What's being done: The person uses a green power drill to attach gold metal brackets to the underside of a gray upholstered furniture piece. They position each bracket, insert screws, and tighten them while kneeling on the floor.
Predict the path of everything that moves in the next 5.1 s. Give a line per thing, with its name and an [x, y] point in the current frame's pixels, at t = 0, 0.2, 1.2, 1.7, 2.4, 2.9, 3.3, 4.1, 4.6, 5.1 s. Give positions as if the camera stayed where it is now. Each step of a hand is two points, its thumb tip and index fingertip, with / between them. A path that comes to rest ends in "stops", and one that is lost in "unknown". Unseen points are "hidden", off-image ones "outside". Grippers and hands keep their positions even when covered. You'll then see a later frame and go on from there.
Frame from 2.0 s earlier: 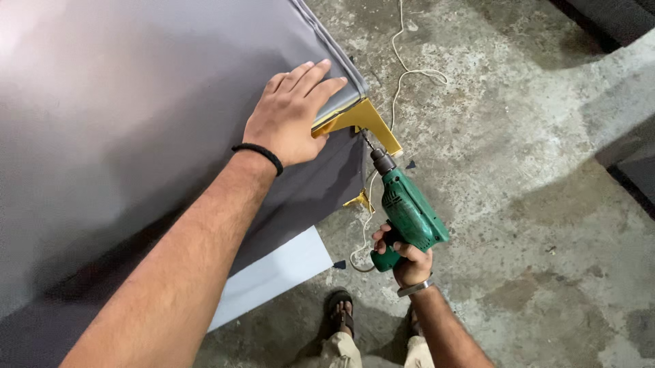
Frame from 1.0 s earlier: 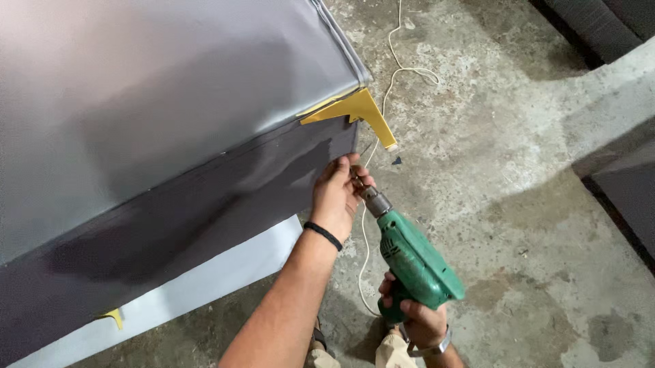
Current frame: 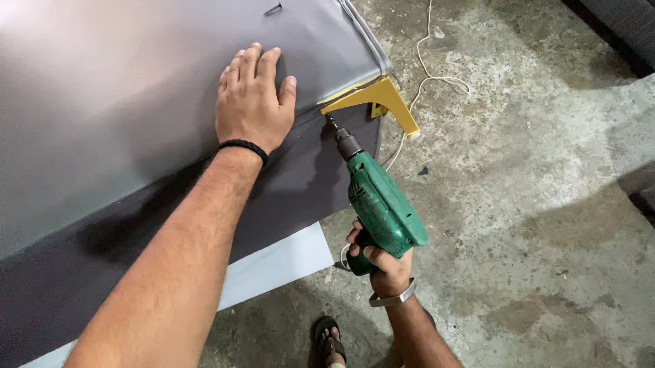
green power drill: [383, 206] [384, 207] [380, 204] [375, 206] [385, 194] [387, 182] [395, 162] [366, 158] [370, 160] [376, 173]
left hand: [290, 80]/[273, 52] [290, 80]/[272, 52] [290, 87]/[274, 54] [288, 91]/[270, 57] [271, 93]/[258, 98] [277, 97]/[266, 105] [276, 66]/[267, 69] [298, 125]/[301, 120] [319, 97]/[350, 96] [319, 97]/[338, 92]
right hand: [371, 254]/[361, 220] [370, 255]/[362, 220] [368, 245]/[365, 222] [361, 253]/[355, 222] [371, 234]/[376, 202] [367, 206]/[371, 182] [375, 204]/[377, 181] [361, 198]/[357, 182] [359, 201]/[356, 182] [369, 213]/[368, 203]

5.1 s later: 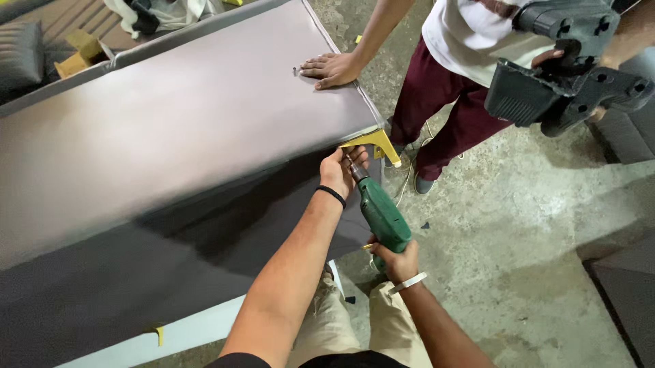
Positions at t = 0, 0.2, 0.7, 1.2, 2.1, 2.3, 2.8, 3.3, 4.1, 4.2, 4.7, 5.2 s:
green power drill: [383, 215] [385, 218] [412, 196] [422, 198] [403, 210] [405, 195] [404, 197] [403, 199] [405, 199] [407, 198] [403, 195] [410, 200]
small black screw: hidden [343, 158] [278, 123] [283, 88] hidden hidden hidden hidden hidden hidden hidden hidden
small black screw: hidden hidden hidden hidden hidden [294, 120] [308, 78] hidden hidden hidden hidden hidden
left hand: [338, 149]/[353, 146] [337, 152]/[347, 154] [285, 125]/[278, 125] [356, 175]/[358, 171] [316, 134]/[318, 132] [296, 121]/[293, 115] [357, 155]/[358, 156] [368, 148]/[381, 146] [375, 141]/[387, 144] [374, 142]/[386, 145] [364, 148]/[374, 148] [371, 143]/[375, 122]
right hand: [377, 244]/[376, 237] [381, 252]/[378, 243] [400, 227]/[401, 210] [406, 227]/[405, 210] [396, 246]/[392, 224] [394, 227]/[392, 207] [391, 229]/[390, 210] [392, 231]/[390, 214] [394, 230]/[390, 214] [394, 230]/[391, 214] [392, 227]/[388, 214] [397, 231]/[393, 216]

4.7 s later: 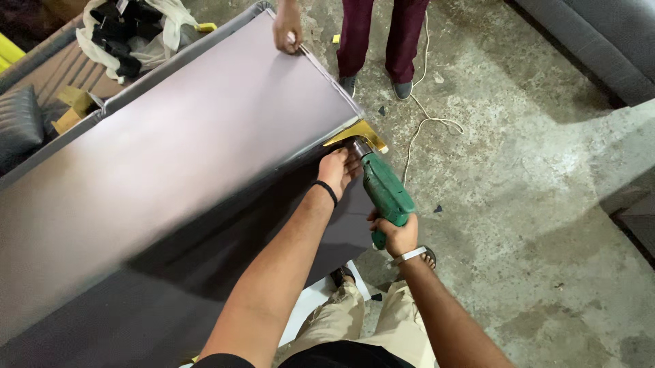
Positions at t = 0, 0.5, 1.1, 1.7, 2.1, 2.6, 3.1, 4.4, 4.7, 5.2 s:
green power drill: [387, 189] [394, 193] [395, 199] [402, 206] [396, 203] [397, 202] [396, 205] [404, 206] [398, 197] [403, 212]
gold metal leg bracket: [361, 129] [361, 129] [361, 129] [361, 129] [361, 129] [361, 129] [361, 129] [366, 143] [315, 116] [304, 110]
left hand: [345, 149]/[356, 147] [347, 143]/[347, 122] [335, 151]/[337, 127] [336, 154]/[340, 133] [338, 155]/[342, 135] [337, 156]/[341, 135] [338, 155]/[342, 135] [341, 149]/[341, 143] [296, 127]/[296, 124] [288, 135]/[285, 133]
right hand: [381, 223]/[375, 211] [386, 226]/[380, 211] [391, 235]/[386, 218] [396, 241]/[391, 225] [393, 235]/[389, 227] [393, 234]/[389, 222] [391, 238]/[386, 224] [398, 242]/[392, 220] [392, 238]/[386, 213] [401, 255]/[395, 223]

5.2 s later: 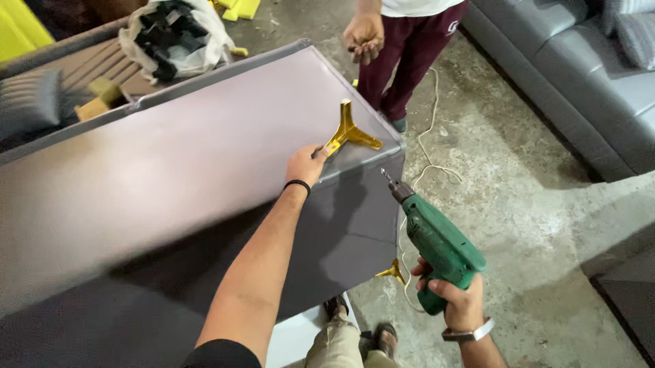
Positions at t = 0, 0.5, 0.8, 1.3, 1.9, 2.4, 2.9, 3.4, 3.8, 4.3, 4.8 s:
green power drill: [440, 241] [306, 265] [167, 347] [107, 345] [104, 348] [125, 345] [120, 333] [125, 330] [122, 334] [119, 341] [115, 347]
left hand: [326, 151]/[321, 149] [236, 239]/[267, 238] [103, 305]/[118, 313] outside [6, 285]/[13, 266] [54, 264]/[46, 232] [37, 266]/[23, 233] [39, 267]/[27, 233] [40, 268]/[27, 234] [110, 276]/[124, 275] [149, 244]/[165, 244]
right hand: [435, 284]/[430, 252] [323, 303]/[314, 284] outside/[192, 356] outside/[125, 353] outside outside outside/[112, 361] outside/[119, 354] outside/[112, 357] outside/[109, 360] outside

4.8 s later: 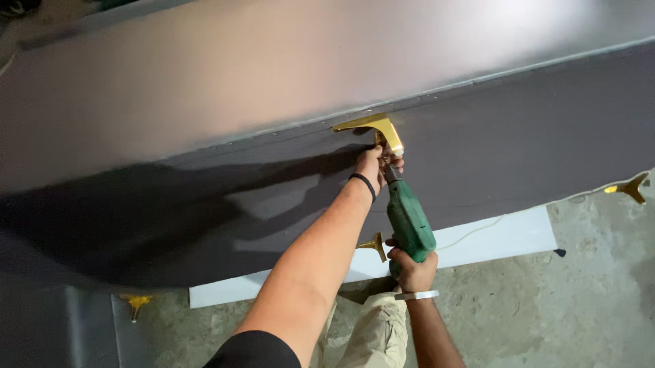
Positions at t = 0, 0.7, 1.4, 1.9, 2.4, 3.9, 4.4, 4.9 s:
green power drill: [409, 221] [409, 204] [411, 208] [411, 216] [382, 207] [365, 207] [377, 211] [382, 192]
left hand: [378, 146]/[393, 148] [381, 149]/[394, 148] [378, 159]/[390, 157] [375, 144]/[383, 142] [336, 153]/[343, 153] [321, 139]/[331, 139] [328, 137]/[339, 139] [352, 135]/[361, 137]
right hand: [397, 253]/[396, 238] [396, 237]/[395, 223] [396, 241]/[397, 224] [396, 249]/[396, 234] [376, 243]/[371, 231] [350, 242]/[349, 218] [365, 247]/[363, 222] [365, 226]/[366, 205]

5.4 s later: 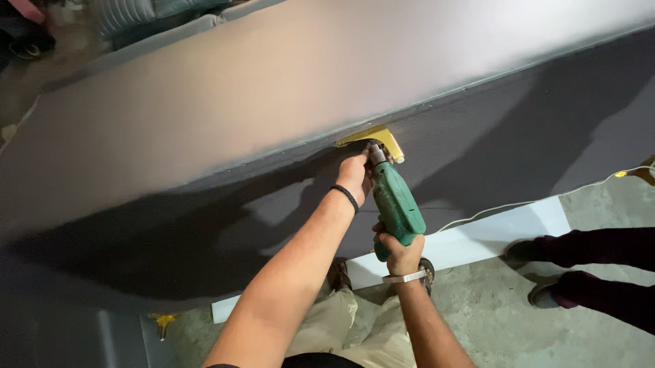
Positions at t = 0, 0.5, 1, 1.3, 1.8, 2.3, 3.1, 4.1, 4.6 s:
gold metal leg bracket: [382, 135] [382, 135] [382, 135] [382, 135] [382, 135] [382, 135] [382, 135] [359, 133] [362, 138]
left hand: [366, 148]/[379, 150] [365, 153]/[378, 155] [373, 154]/[390, 155] [372, 154]/[383, 158] [359, 153]/[355, 154] [355, 135]/[347, 117] [339, 128]/[327, 106] [337, 129]/[326, 114] [343, 122]/[335, 112]

